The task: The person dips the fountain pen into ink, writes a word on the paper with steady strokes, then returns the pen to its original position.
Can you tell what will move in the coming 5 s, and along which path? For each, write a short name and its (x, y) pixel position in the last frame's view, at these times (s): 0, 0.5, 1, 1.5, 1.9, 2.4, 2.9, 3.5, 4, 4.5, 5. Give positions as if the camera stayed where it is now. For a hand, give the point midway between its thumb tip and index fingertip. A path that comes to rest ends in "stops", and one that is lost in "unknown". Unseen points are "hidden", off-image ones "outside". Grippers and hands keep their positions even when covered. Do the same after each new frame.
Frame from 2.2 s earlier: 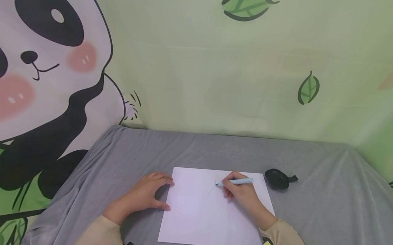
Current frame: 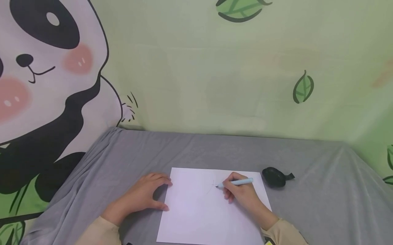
light blue fountain pen: (235, 183) (236, 185) (239, 187) (241, 188) (242, 189) (244, 190) (246, 190) (247, 191) (247, 191) (249, 190) (252, 187)
right hand: (219, 179) (221, 181) (223, 182) (225, 183) (226, 184) (227, 185) (228, 186) (229, 186) (230, 186) (231, 183) (233, 179)

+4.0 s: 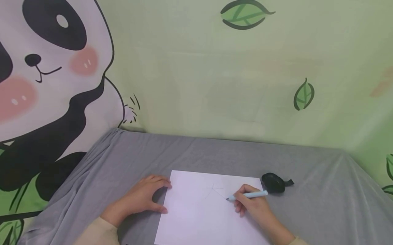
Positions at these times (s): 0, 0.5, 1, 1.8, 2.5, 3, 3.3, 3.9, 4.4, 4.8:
light blue fountain pen: (247, 195) (249, 194) (252, 191) (260, 184) (263, 178) (264, 174) (266, 172) (269, 171) (276, 170) (281, 171)
right hand: (229, 190) (230, 187) (233, 183) (242, 174) (251, 170) (252, 167) (253, 167) (260, 165) (267, 166) (273, 168)

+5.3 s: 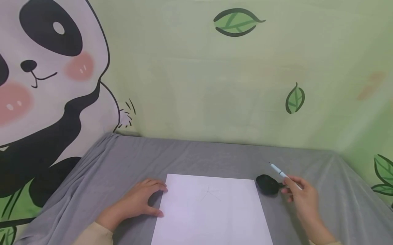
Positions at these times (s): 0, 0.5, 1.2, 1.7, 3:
light blue fountain pen: (286, 177) (291, 182) (291, 188) (288, 190) hidden
right hand: (275, 172) (281, 178) (283, 185) (280, 187) unknown

